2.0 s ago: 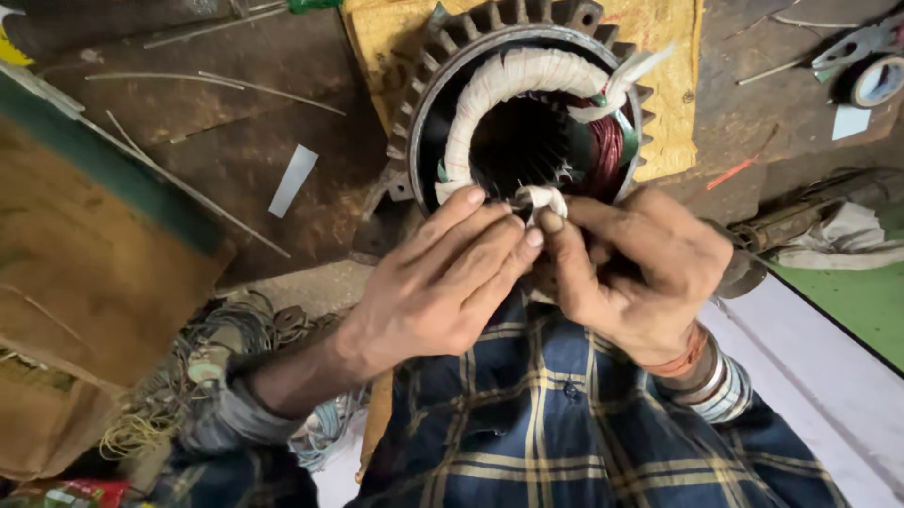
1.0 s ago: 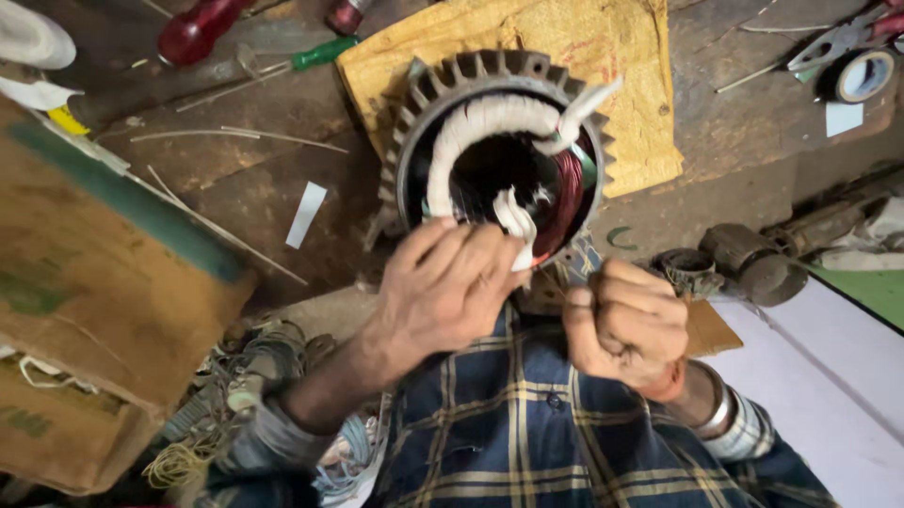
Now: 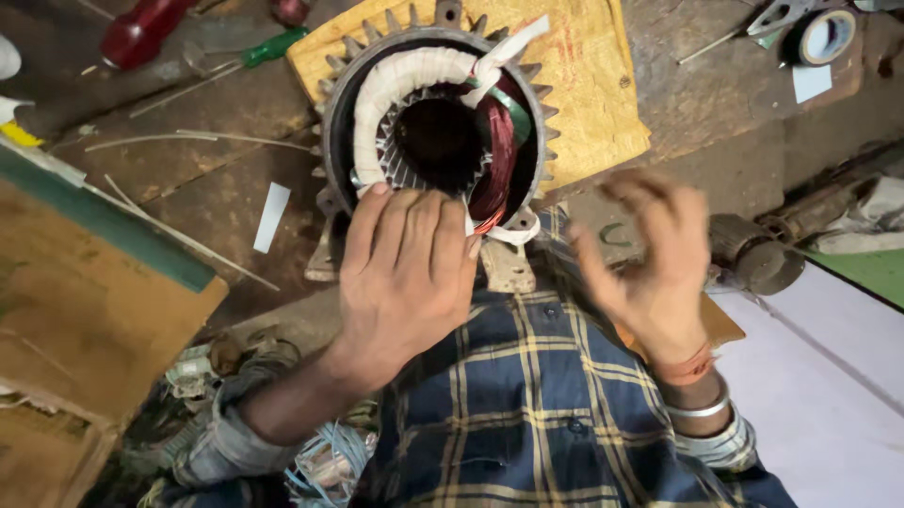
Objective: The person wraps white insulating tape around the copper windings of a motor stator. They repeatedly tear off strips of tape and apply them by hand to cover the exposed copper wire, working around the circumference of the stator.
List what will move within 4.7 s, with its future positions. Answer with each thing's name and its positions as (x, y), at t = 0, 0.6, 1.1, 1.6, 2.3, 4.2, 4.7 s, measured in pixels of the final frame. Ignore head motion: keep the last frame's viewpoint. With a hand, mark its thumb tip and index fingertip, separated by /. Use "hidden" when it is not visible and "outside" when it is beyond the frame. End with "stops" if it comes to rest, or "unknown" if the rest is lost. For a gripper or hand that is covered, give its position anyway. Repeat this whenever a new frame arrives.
finned motor stator with copper windings: (434, 138) (448, 138) (454, 106) (463, 107) (452, 108) (490, 114) (467, 123)
white cloth tape strip: (508, 234) (517, 254) (537, 217) (526, 240) (457, 243) (528, 269) (513, 264)
left hand: (471, 236)/(452, 199) (522, 306)/(474, 193) (546, 277)/(479, 173) (548, 269)/(489, 167) (471, 254)/(452, 172) (512, 274)/(516, 256) (503, 268)/(499, 258)
right hand: (575, 239)/(604, 205) (546, 291)/(551, 276) (552, 248)/(574, 244) (578, 201)/(551, 243) (457, 319)/(490, 325) outside (877, 145)/(838, 119)

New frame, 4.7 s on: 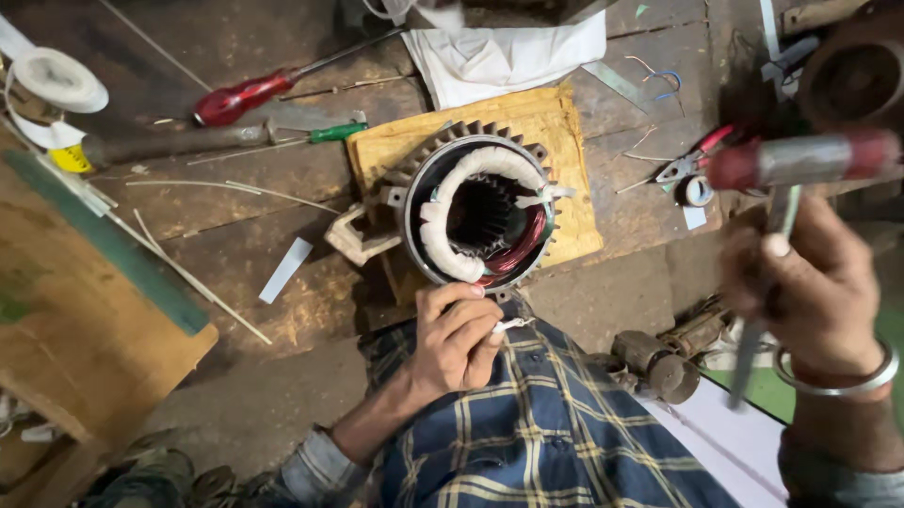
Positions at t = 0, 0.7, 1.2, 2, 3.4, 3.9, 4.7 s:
white cloth tape strip: (508, 323) (518, 344) (518, 353) (521, 366) (513, 345) (501, 345) (469, 339)
red-tipped mallet with steel handle: (781, 219) (728, 186) (675, 202) (606, 222) (560, 253) (605, 189) (590, 213)
left hand: (500, 326)/(497, 317) (499, 359)/(501, 342) (496, 360)/(500, 349) (502, 376)/(505, 363) (500, 352)/(500, 342) (494, 353)/(496, 341) (461, 345)/(468, 330)
right hand: (745, 248)/(721, 233) (649, 276)/(635, 284) (640, 315)/(617, 268) (646, 325)/(611, 272) (629, 301)/(602, 248) (596, 197)/(606, 170) (487, 407)/(496, 392)

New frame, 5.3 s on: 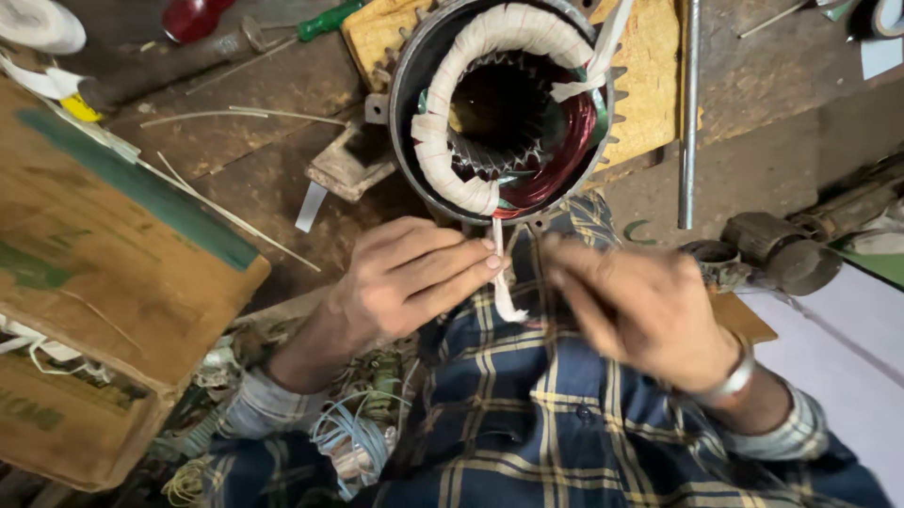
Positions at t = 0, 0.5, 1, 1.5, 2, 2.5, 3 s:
white cloth tape strip: (501, 279) (507, 253) (506, 262) (516, 251) (515, 251) (532, 257) (560, 292)
left hand: (480, 275)/(500, 258) (489, 276)/(495, 258) (487, 283)/(493, 263) (506, 281)/(491, 279) (508, 289)/(499, 277) (512, 282)/(531, 270) (515, 280)/(525, 257)
right hand: (542, 293)/(534, 255) (522, 241)/(516, 227) (521, 251)/(511, 235) (527, 240)/(525, 232) (533, 253)/(529, 241) (542, 280)/(557, 272) (590, 324)/(596, 299)

